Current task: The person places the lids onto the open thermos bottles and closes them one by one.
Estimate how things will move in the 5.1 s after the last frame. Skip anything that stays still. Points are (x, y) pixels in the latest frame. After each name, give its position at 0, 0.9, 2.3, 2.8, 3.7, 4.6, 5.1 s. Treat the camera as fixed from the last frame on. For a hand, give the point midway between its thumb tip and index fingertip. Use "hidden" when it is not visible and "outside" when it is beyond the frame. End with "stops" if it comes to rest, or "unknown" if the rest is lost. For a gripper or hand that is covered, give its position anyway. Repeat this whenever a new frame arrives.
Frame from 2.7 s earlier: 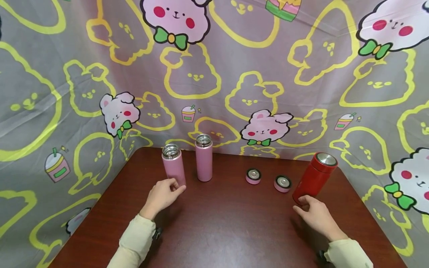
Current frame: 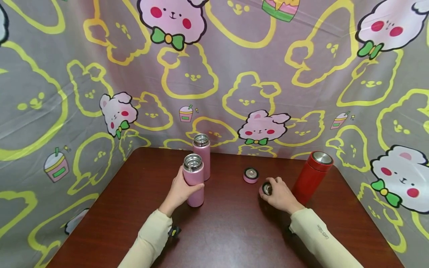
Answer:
pink thermos bottle: (194, 181) (229, 195) (238, 197) stops
pink and steel thermos lid: (266, 190) (265, 178) (264, 173) (267, 170) (247, 171) (243, 175) (244, 175)
left hand: (196, 175) (234, 191) (238, 191) stops
right hand: (264, 187) (263, 178) (264, 175) (268, 172) (248, 170) (244, 172) (242, 174)

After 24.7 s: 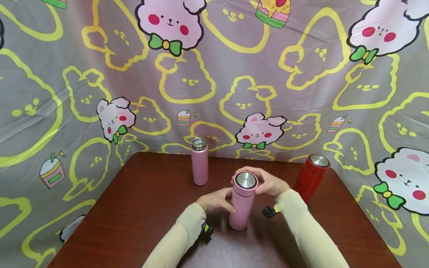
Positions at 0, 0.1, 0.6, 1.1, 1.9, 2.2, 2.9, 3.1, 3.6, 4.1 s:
left hand: (242, 203) (242, 203) (241, 200) (240, 196) (239, 195) (238, 195) stops

